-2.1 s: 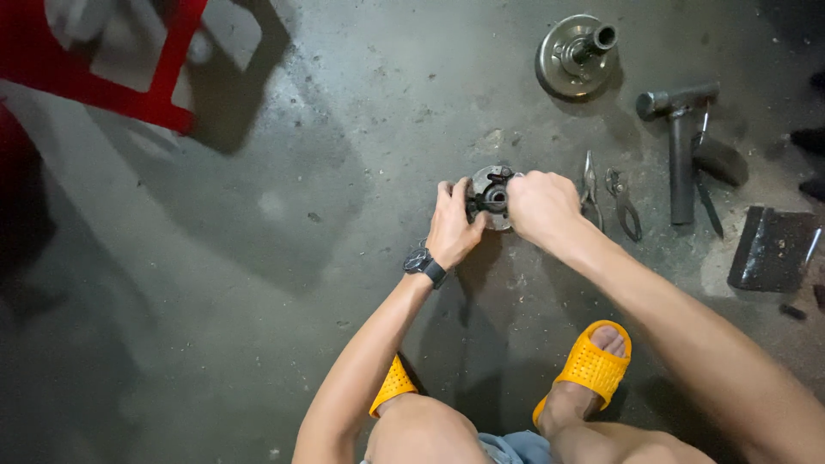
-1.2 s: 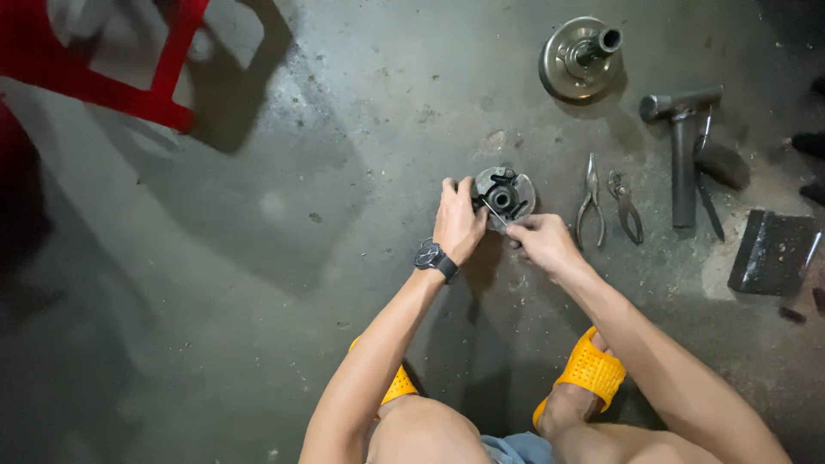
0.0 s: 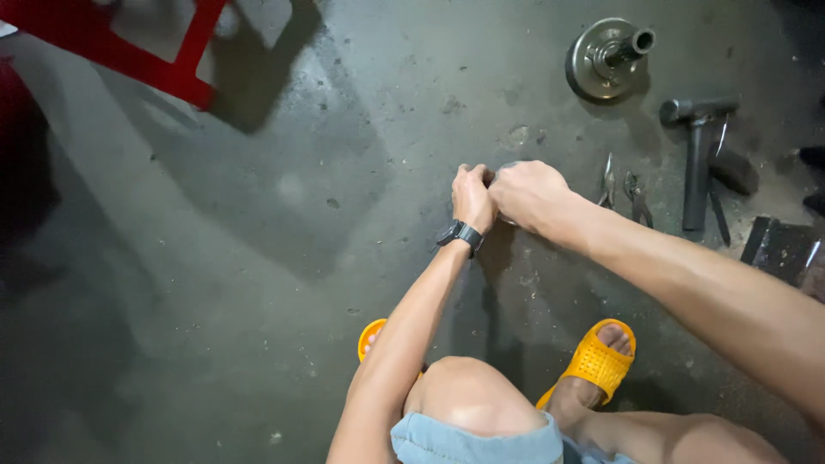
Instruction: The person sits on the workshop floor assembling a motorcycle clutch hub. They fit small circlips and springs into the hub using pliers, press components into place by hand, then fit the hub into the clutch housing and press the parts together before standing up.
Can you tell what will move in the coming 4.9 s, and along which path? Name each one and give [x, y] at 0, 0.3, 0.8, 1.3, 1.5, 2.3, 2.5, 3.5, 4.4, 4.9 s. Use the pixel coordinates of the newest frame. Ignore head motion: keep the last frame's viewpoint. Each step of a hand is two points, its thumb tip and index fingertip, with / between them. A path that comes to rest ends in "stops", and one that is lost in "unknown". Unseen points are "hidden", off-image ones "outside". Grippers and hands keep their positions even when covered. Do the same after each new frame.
round clutch hub with shoes and springs: [508, 201] [511, 208] [513, 208] [532, 194] [528, 187] [523, 185] [523, 186] [528, 192] [529, 196] [522, 196]
thin metal hook tool: hidden hidden hidden [577, 188] [567, 181] [518, 197] [515, 206] [514, 212] [509, 214] [555, 229]
left hand: [492, 184]/[489, 179] [497, 183]/[489, 174] [499, 185]/[493, 173] [517, 227]/[536, 154] [520, 224]/[524, 156] [501, 208]/[480, 173] [500, 196]/[491, 163] [503, 195]/[501, 168] [499, 196]/[510, 163] [497, 193]/[505, 169]
right hand: [507, 207]/[510, 203] [495, 195]/[499, 193] [495, 186]/[500, 184] [589, 198]/[597, 189] [581, 193]/[591, 187] [536, 203]/[539, 197] [529, 216]/[526, 213] [516, 223]/[513, 219] [510, 223]/[508, 221] [532, 200]/[531, 200]

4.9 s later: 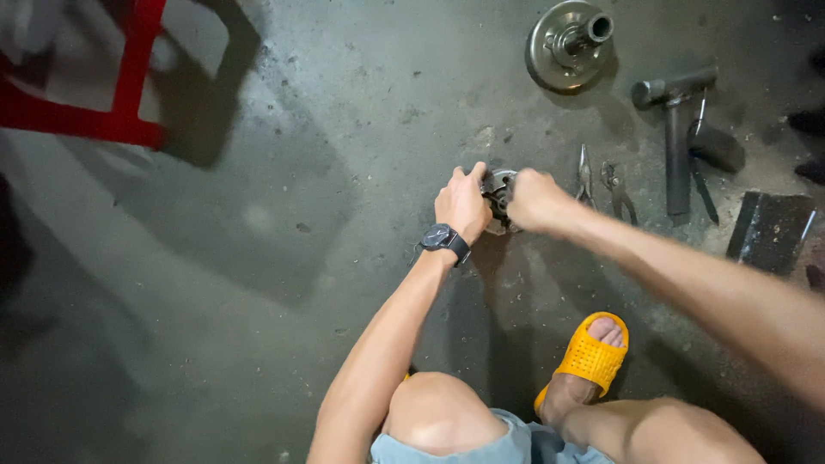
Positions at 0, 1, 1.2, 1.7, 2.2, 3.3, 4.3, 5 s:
round clutch hub with shoes and springs: [503, 201] [508, 198] [508, 198] [508, 200] [489, 169] [544, 245] [464, 269] [469, 272]
steel clutch housing with shaft: [570, 45] [570, 45] [570, 45] [553, 66] [346, 195] [453, 223] [441, 245] [441, 250]
thin metal hook tool: [541, 228] [642, 250] [647, 256] [661, 271] stops
left hand: [477, 200]/[484, 175] [441, 194]/[440, 183] [522, 140]/[532, 99] [539, 68]/[530, 69] [389, 237]/[389, 202] [454, 243]/[449, 224] [471, 266]/[462, 235] [495, 284]/[471, 248]
right hand: [515, 203]/[514, 202] [645, 257]/[656, 253] [633, 241]/[648, 226] [526, 235]/[547, 183] [478, 219]/[499, 143] [535, 314]/[569, 189] [481, 332]/[427, 252] [476, 345]/[456, 260]

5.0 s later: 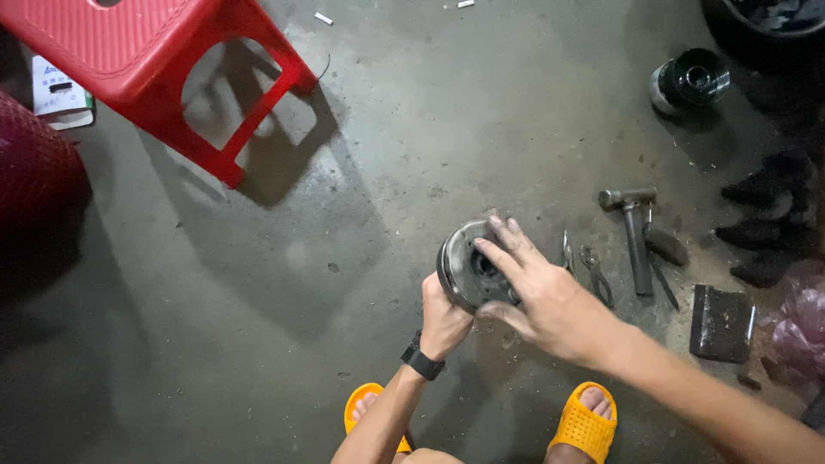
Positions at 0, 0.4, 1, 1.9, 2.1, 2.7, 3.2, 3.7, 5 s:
round clutch hub with shoes and springs: [482, 266] [479, 276] [463, 271] [499, 259] [494, 246] [484, 242] stops
steel clutch housing with shaft: [455, 269] [465, 278] [459, 274] [464, 254] [465, 238] [488, 213] [388, 215] stops
dark slip-joint pliers: [596, 275] [596, 275] [596, 275] [596, 275] [596, 275] [596, 275] [602, 269] [547, 281] [547, 226]
left hand: [498, 294]/[480, 264] [481, 301]/[474, 272] [473, 299]/[463, 271] [484, 256]/[461, 250] [482, 242]/[466, 233] [499, 206]/[484, 201] [405, 213]/[385, 185] [470, 271]/[485, 211] [496, 244]/[461, 211]
right hand: [485, 322]/[477, 244] [523, 252]/[515, 221] [533, 330]/[528, 321] [521, 235]/[479, 236] [509, 227]/[493, 227] [575, 289]/[577, 282] [594, 284]/[608, 280] [543, 289]/[548, 272] [548, 223]/[538, 219]

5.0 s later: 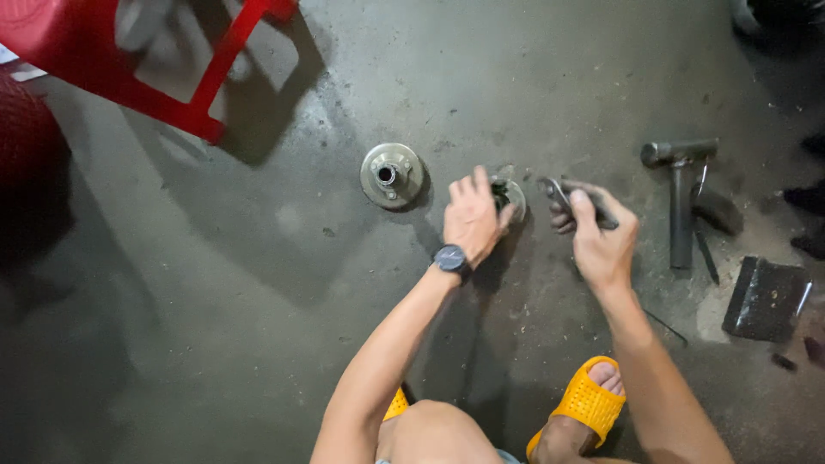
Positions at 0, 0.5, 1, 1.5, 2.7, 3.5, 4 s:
needle-nose pliers: hidden hidden hidden hidden [582, 232] [728, 250] [667, 194]
dark slip-joint pliers: [575, 202] [555, 207] [557, 203] [559, 220] [733, 263] stops
left hand: [513, 209]/[474, 168] [517, 238]/[495, 178] [518, 238]/[494, 177] [518, 241]/[494, 179] [487, 225]/[496, 193] [402, 188]/[396, 158] [405, 180]/[402, 159]
right hand: [577, 194]/[566, 186] [554, 198]/[548, 193] [553, 193]/[547, 193] [568, 207]/[561, 207] [566, 250]/[593, 235] [719, 253]/[730, 249] [662, 204]/[681, 200]

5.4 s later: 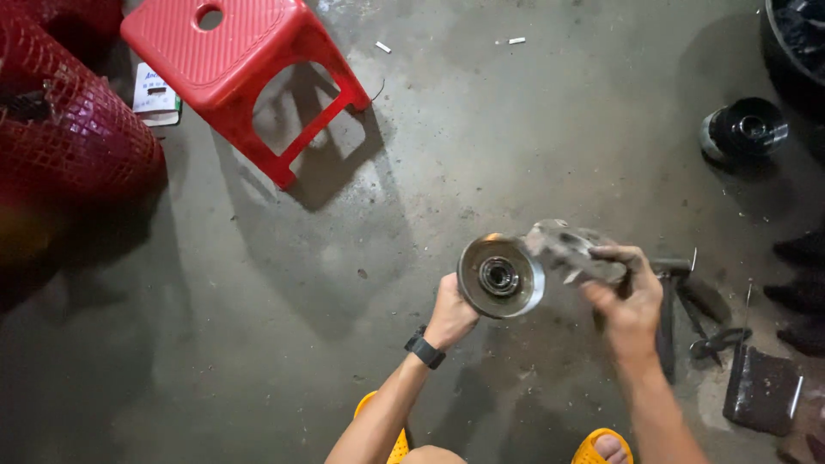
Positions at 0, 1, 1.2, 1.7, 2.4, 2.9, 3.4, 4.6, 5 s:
round clutch hub with shoes and springs: [574, 253] [521, 276] [510, 288] [506, 281] [506, 290] [520, 288] [521, 293] [504, 309] [493, 297]
steel clutch housing with shaft: [500, 276] [503, 288] [490, 295] [480, 289] [481, 295] [510, 280] [511, 289] [496, 310] [487, 299]
left hand: [495, 294]/[497, 278] [472, 307]/[485, 277] [489, 310]/[494, 277] [507, 303]/[501, 280] [502, 306]/[498, 280] [504, 289]/[493, 263] [505, 298]/[495, 270] [484, 301]/[484, 282] [438, 277]/[474, 275]
right hand: [595, 275]/[597, 260] [533, 292]/[531, 243] [503, 312]/[518, 247] [480, 314]/[491, 249] [485, 317]/[510, 244] [549, 281]/[540, 269] [539, 293]/[536, 283] [521, 305]/[521, 305] [527, 320]/[520, 319]

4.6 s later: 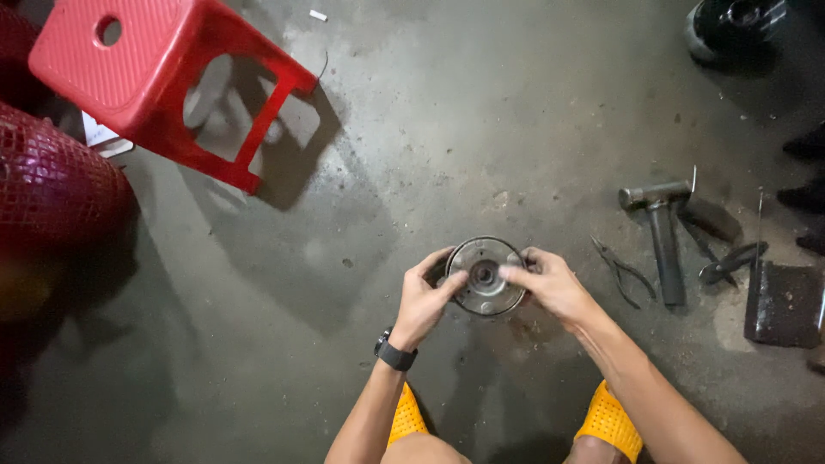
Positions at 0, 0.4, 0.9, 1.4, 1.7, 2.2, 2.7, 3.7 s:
round clutch hub with shoes and springs: [486, 276] [472, 266] [478, 303] [458, 278] [450, 268] [395, 281] hidden hidden
steel clutch housing with shaft: [483, 276] [471, 267] [473, 302] [456, 279] [449, 271] [394, 284] hidden hidden
needle-nose pliers: [620, 269] [620, 269] [620, 269] [620, 269] [620, 269] [672, 299] hidden hidden
left hand: [463, 272]/[462, 251] [415, 255]/[454, 245] [438, 264]/[454, 274] [405, 263]/[438, 256] [397, 260]/[430, 249] [358, 286]/[383, 271] unknown
right hand: [505, 267]/[509, 266] [508, 284]/[503, 284] [478, 296]/[444, 276] [580, 296]/[552, 289] [618, 243]/[622, 226] [657, 300]/[681, 292] unknown

